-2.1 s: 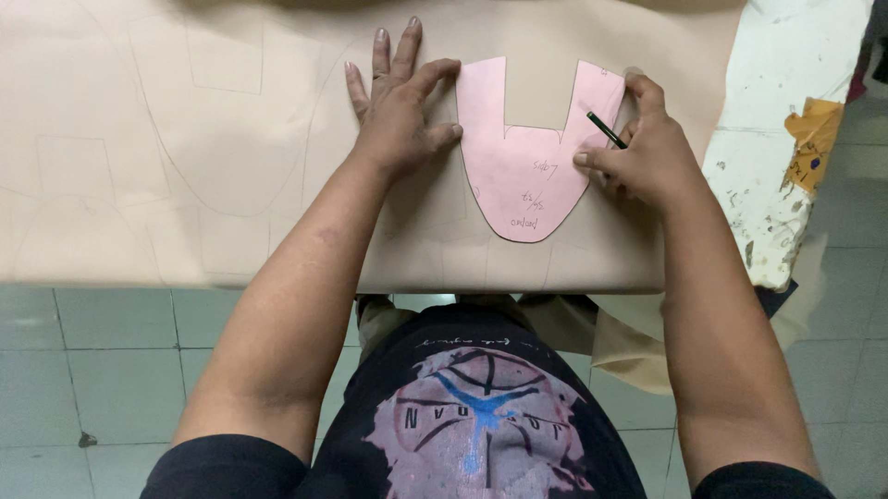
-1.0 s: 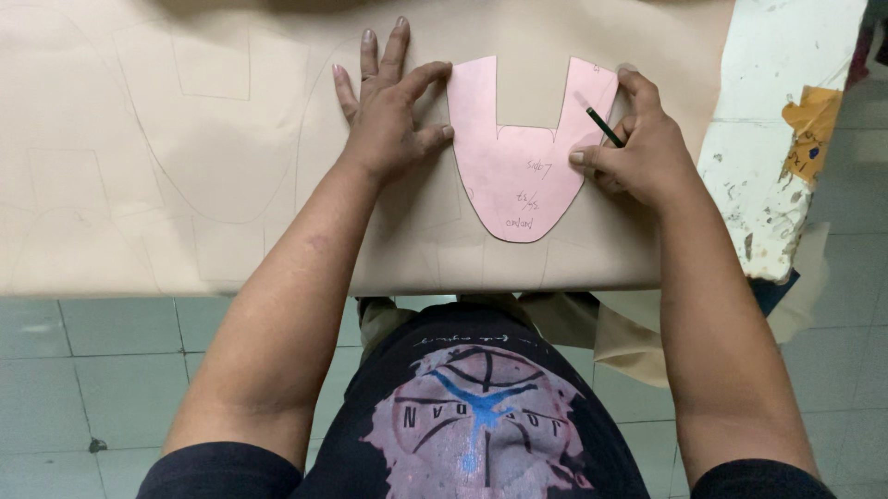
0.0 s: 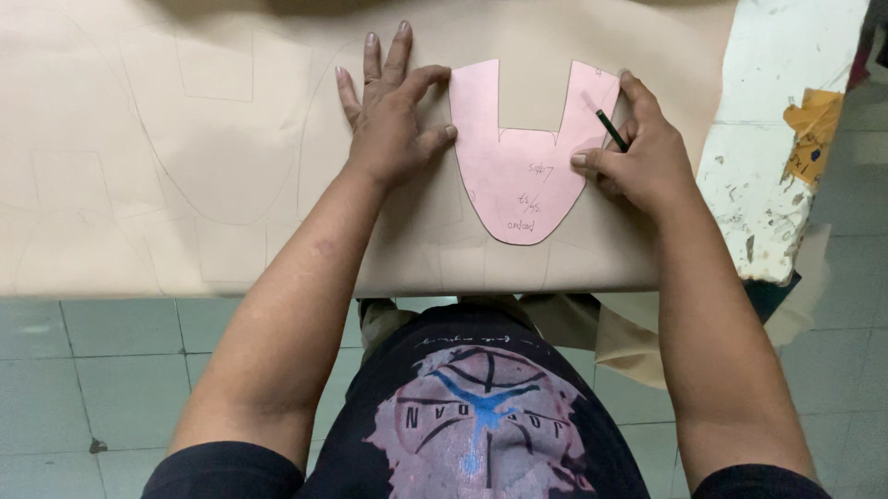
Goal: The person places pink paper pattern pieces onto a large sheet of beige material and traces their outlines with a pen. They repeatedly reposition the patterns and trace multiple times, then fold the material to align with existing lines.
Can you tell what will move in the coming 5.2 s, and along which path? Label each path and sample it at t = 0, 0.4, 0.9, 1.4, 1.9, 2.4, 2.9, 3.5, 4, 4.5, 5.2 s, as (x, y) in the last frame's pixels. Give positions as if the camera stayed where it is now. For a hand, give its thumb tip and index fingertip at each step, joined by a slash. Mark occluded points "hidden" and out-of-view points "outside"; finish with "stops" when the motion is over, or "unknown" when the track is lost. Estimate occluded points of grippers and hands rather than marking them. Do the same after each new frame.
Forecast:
dark green pen: (612, 130) (611, 132) (502, 134) (462, 106) (501, 29) (553, 73) (598, 91) (625, 37) (679, 92) (622, 231) (537, 256)
left hand: (455, 139)/(450, 82) (507, 231)/(495, 148) (520, 240)/(513, 200) (533, 193)/(525, 179) (519, 184)/(500, 133) (514, 185)/(509, 149) (528, 186)/(558, 140) (518, 207)/(574, 130) (516, 198)/(571, 128) (529, 177)/(578, 119) (502, 169)/(516, 148)
right hand: (580, 165)/(632, 74) (579, 166)/(631, 83) (485, 141)/(494, 146) (449, 124)/(469, 117) (485, 34)/(494, 36) (535, 71)/(538, 75) (579, 94)/(592, 97) (609, 35)/(610, 42) (666, 89)/(663, 91) (607, 224)/(612, 221) (529, 259)/(536, 248)

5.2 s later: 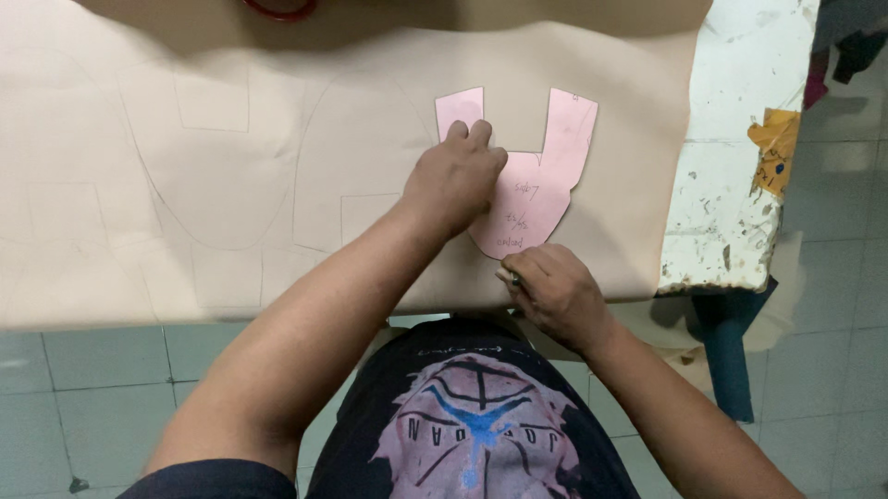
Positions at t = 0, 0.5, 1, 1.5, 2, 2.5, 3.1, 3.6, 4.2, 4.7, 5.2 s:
pink U-shaped paper pattern: (518, 186) (518, 186) (514, 182) (372, 175) (272, 217) (250, 221) (189, 217) (190, 221) (160, 256) (102, 270) (2, 252)
dark green pen: (509, 276) (466, 220) (578, 233) (615, 251) (555, 241) (580, 259) (590, 258) (579, 247) (455, 102) (446, 130) (340, 238)
left hand: (475, 192)/(487, 171) (477, 160)/(478, 157) (460, 181)/(439, 167) (343, 211)/(346, 212) (237, 264)/(253, 257) (209, 264)/(223, 257) (145, 257)/(156, 250) (148, 260)/(159, 256) (121, 294)/(134, 286) (70, 311)/(81, 302) outside
right hand: (501, 279)/(507, 268) (454, 217)/(459, 205) (566, 241)/(566, 216) (611, 230)/(582, 231) (531, 226)/(528, 216) (552, 244)/(552, 235) (559, 243)/(566, 239) (549, 231)/(556, 224) (428, 88)/(429, 80) (410, 118)/(412, 114) (307, 238)/(312, 231)

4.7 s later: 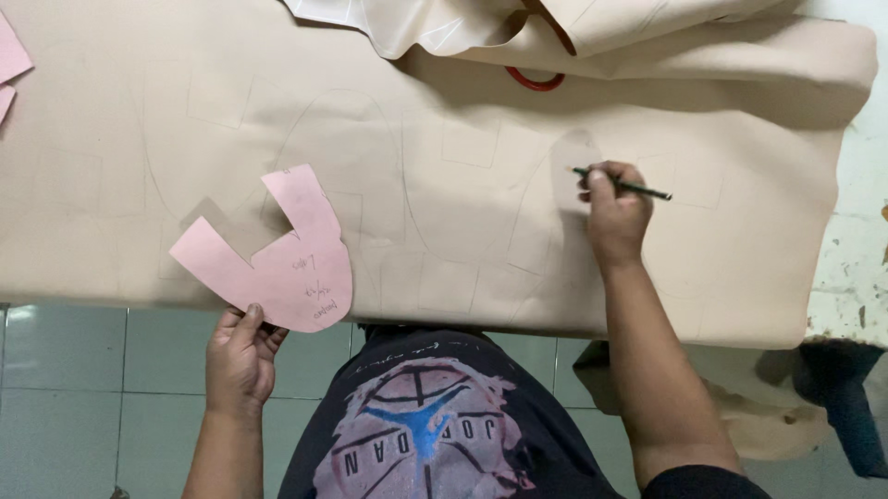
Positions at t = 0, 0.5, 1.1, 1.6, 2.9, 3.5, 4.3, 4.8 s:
pink U-shaped paper pattern: (290, 270) (214, 243) (175, 252) (152, 308) outside (12, 223) (205, 213) (205, 213)
dark green pen: (623, 184) (508, 265) (473, 223) (403, 115) (283, 256) (172, 260) (367, 276) (420, 321)
large beige material sheet: (416, 180) (416, 180) (416, 180) (416, 180) (416, 180) (416, 180) (448, 159) (413, 136)
left hand: (252, 305)/(260, 298) (191, 283)/(198, 273) (161, 293)/(168, 281) (148, 359)/(155, 348) outside outside outside outside
right hand: (591, 172)/(590, 169) (477, 263)/(479, 257) (449, 219)/(449, 208) (381, 111)/(381, 105) (265, 240)/(268, 234) (166, 262)/(175, 235) (337, 264)/(376, 268) (406, 298)/(399, 308)

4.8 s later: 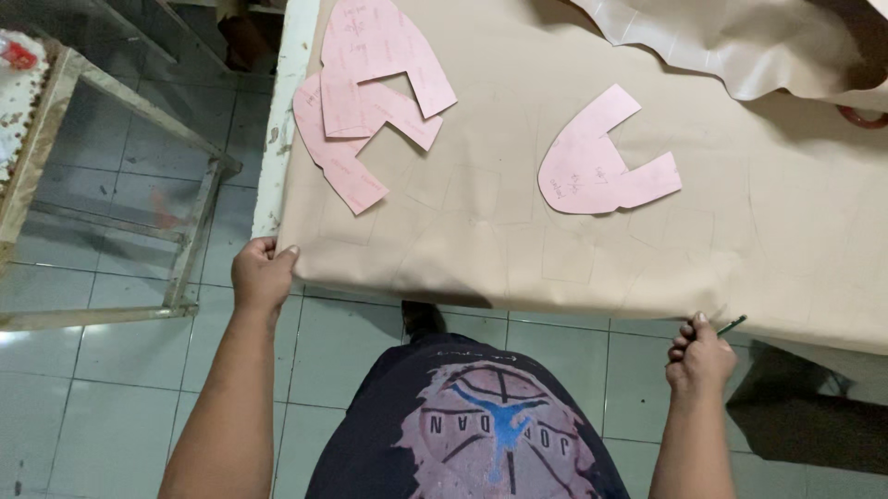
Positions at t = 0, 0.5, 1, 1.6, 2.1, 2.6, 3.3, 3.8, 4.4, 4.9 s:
dark green pen: (721, 333) (712, 323) (720, 323) (710, 374) (623, 300) (422, 144) (425, 172) (493, 150) (538, 52) (622, 97)
large beige material sheet: (610, 173) (607, 184) (604, 191) (598, 223) (599, 214) (599, 214) (599, 214) (578, 203) (560, 205) (552, 205)
stack of pink paper patterns: (365, 90) (365, 90) (365, 90) (365, 90) (365, 90) (348, 157) (355, 184) (415, 150) (445, 75) outside
left hand: (295, 247)/(285, 243) (276, 245)/(271, 238) (270, 250)/(264, 242) (284, 304)/(273, 299) (320, 255)/(325, 266) (300, 218)/(306, 223) (339, 206)/(330, 205) (326, 64)/(293, 48) outside (398, 184)/(403, 143)
right hand: (701, 312)/(691, 321) (717, 314)/(690, 320) (697, 302)/(692, 320) (685, 356)/(680, 368) (601, 304)/(595, 305) (410, 184)/(435, 139) (411, 188)/(431, 172) (474, 165)/(477, 169) (520, 76)/(517, 77) (587, 111)/(627, 96)

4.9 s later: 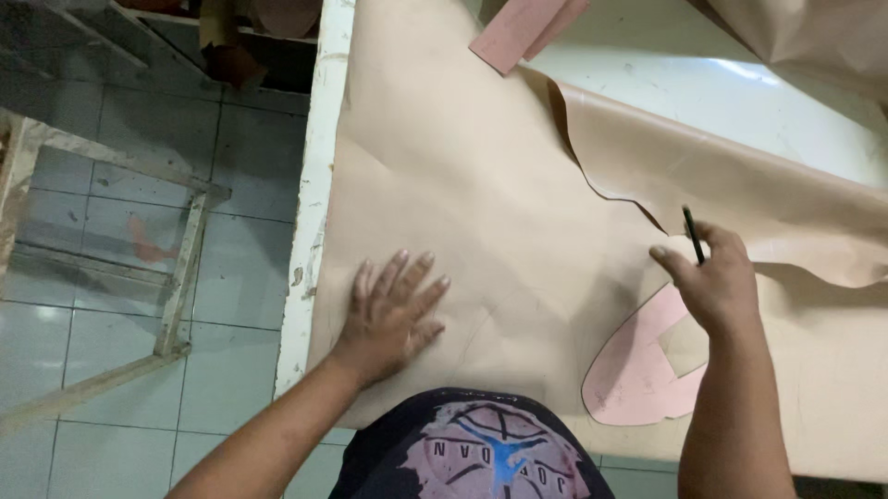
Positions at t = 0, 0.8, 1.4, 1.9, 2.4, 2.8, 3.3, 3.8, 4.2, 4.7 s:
pink U-shaped paper pattern: (640, 369) (617, 361) (556, 390) (379, 390) (400, 427) (393, 395) (488, 346) (479, 339) (483, 332) (443, 302)
dark green pen: (694, 236) (700, 349) (628, 348) (593, 479) (670, 410) (887, 455) (565, 382) (546, 372) (577, 331) (572, 315)
left hand: (442, 324)/(447, 276) (495, 383)/(516, 344) (495, 362)/(486, 329) (346, 390)/(338, 381) (369, 432)/(373, 405) (360, 396)/(364, 368) (432, 363)/(446, 320) (412, 329)/(428, 336) (400, 317)/(419, 279) (392, 272)/(398, 236)
right hand: (654, 249)/(696, 229) (636, 340)/(704, 344) (601, 368)/(635, 351) (579, 471)/(584, 464) (658, 425)/(672, 399) (859, 448)/outside (554, 395)/(537, 376) (512, 379)/(510, 366) (550, 334)/(541, 314) (541, 320)/(541, 312)

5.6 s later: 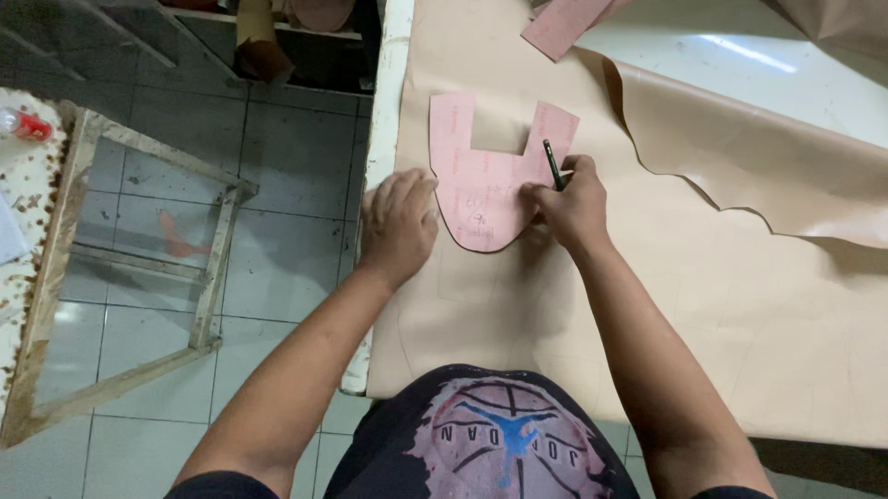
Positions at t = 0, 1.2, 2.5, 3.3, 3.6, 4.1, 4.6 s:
dark green pen: (552, 165) (551, 155) (551, 151) (570, 131) stops
left hand: (430, 217)/(432, 183) (409, 194)/(419, 158) (430, 216)/(418, 161) (426, 211)/(414, 158) stops
right hand: (529, 187)/(560, 170) (525, 183)/(546, 179) (535, 186)/(557, 119) (543, 162)/(563, 123) stops

